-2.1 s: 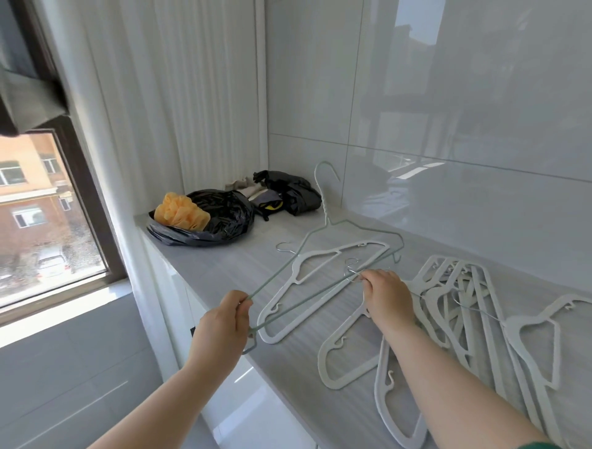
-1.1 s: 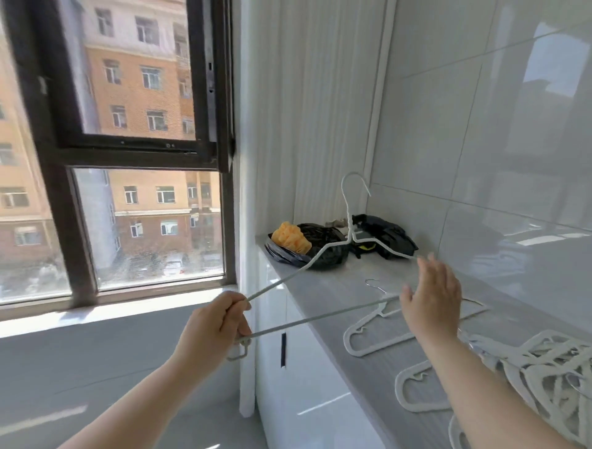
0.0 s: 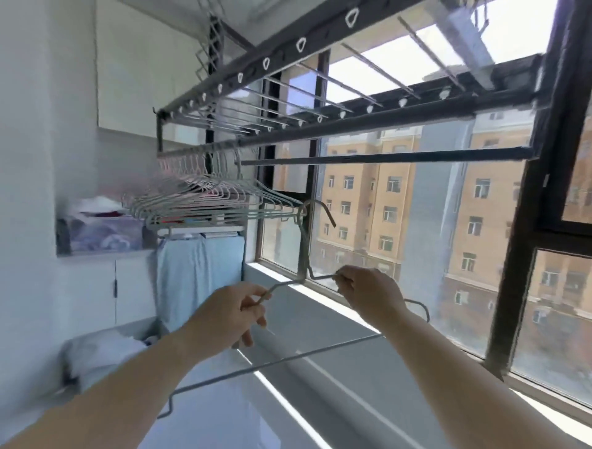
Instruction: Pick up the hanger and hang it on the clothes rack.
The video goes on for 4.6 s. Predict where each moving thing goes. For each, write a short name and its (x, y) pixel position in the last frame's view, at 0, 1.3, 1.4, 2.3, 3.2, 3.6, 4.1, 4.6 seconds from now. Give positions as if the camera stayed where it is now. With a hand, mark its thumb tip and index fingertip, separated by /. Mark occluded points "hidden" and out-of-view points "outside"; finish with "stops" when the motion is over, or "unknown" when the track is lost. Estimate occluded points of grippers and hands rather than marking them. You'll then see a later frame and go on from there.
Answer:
green wire hanger: (305, 313) (240, 184) (244, 186) (232, 193) hidden hidden hidden hidden
left hand: (263, 303)/(274, 300) (224, 176)/(230, 174) (227, 178)/(233, 176) (226, 179)/(230, 171) outside unknown
right hand: (336, 270)/(333, 277) (280, 135)/(288, 130) (280, 136)/(288, 130) (286, 152)/(289, 134) outside unknown

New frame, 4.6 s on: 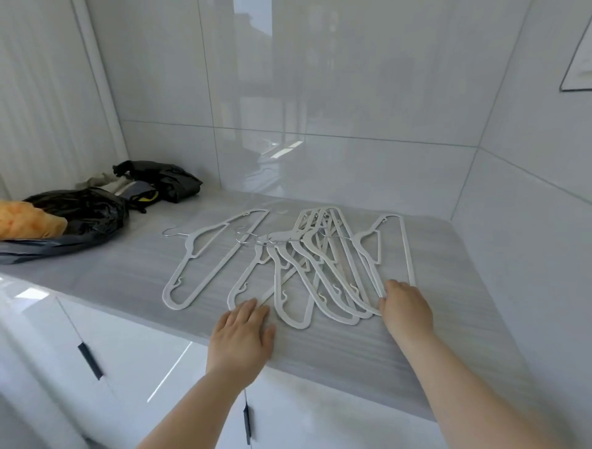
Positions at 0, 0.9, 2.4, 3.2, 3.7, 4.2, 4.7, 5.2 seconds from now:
white plastic hanger: (387, 252) (347, 216) hidden hidden hidden hidden hidden hidden
left hand: (270, 313)/(266, 290) (280, 268)/(273, 261) unknown
right hand: (388, 292)/(389, 289) (355, 271)/(354, 276) unknown

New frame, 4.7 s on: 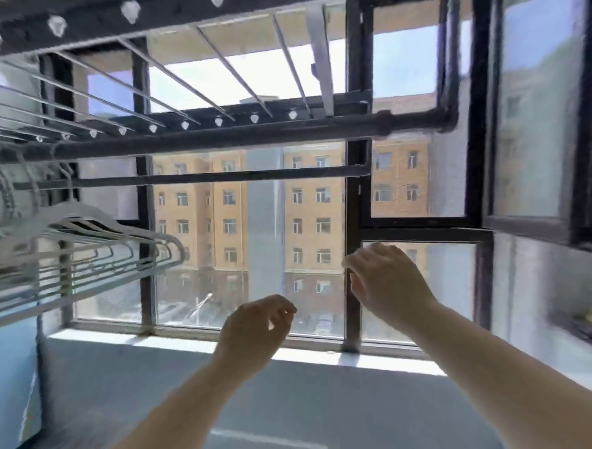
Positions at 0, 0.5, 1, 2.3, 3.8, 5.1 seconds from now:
white plastic hanger: hidden hidden hidden hidden outside (93, 249)
left hand: (289, 308)/(297, 307) outside outside unknown
right hand: (348, 266)/(337, 255) outside unknown

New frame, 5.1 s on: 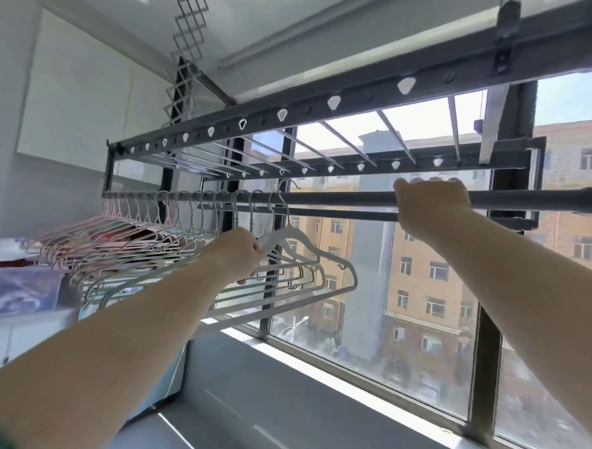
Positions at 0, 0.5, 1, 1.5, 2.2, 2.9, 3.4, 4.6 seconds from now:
white plastic hanger: (289, 270) (291, 272) (284, 273) (265, 271) stops
left hand: (261, 250)/(258, 264) (272, 258)/(265, 267) (279, 245)/(277, 238) (392, 341)/(404, 346) unknown
right hand: (409, 200)/(402, 184) (409, 200)/(402, 188) (415, 199)/(409, 164) outside/(568, 339) unknown

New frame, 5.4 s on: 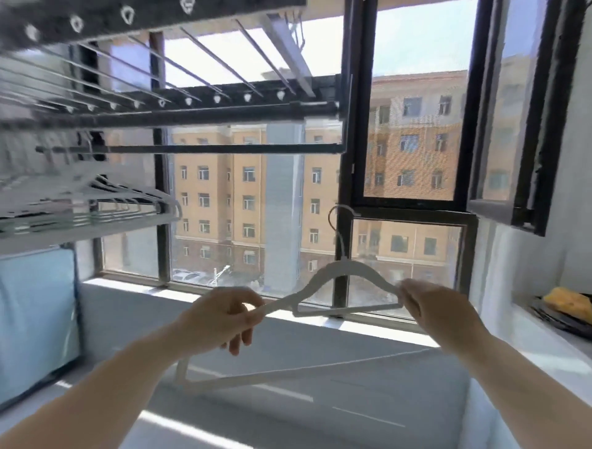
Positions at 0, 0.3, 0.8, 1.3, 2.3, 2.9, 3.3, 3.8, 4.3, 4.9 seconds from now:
white plastic hanger: (340, 313) (203, 281) (146, 206) (166, 202) (159, 209) stops
left hand: (262, 309)/(266, 314) (100, 267)/(87, 280) (38, 175)/(45, 188) (83, 168)/(89, 176) (133, 199)/(147, 196) (388, 329)/(403, 340) outside outside outside outside
right hand: (397, 285)/(400, 297) (225, 250)/(225, 256) (182, 119)/(178, 98) (204, 111)/(199, 98) (222, 155)/(226, 142) (576, 354)/(570, 361) outside unknown

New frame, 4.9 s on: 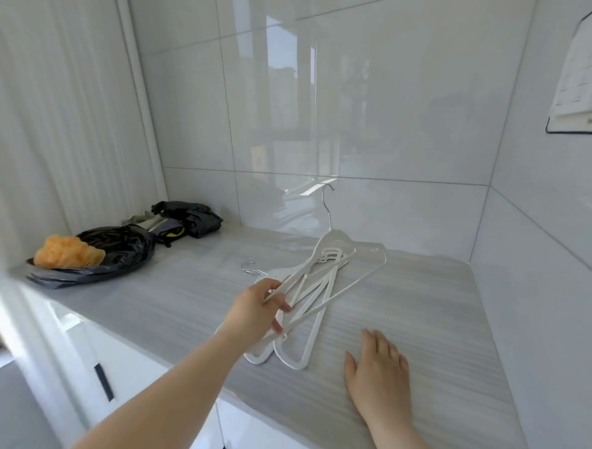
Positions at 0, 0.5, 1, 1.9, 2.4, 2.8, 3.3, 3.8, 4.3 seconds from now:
white plastic hanger: (322, 275) (178, 348) hidden hidden hidden hidden hidden hidden hidden
left hand: (279, 293)/(288, 293) outside unknown
right hand: (346, 347)/(364, 321) (289, 277)/(293, 251) unknown

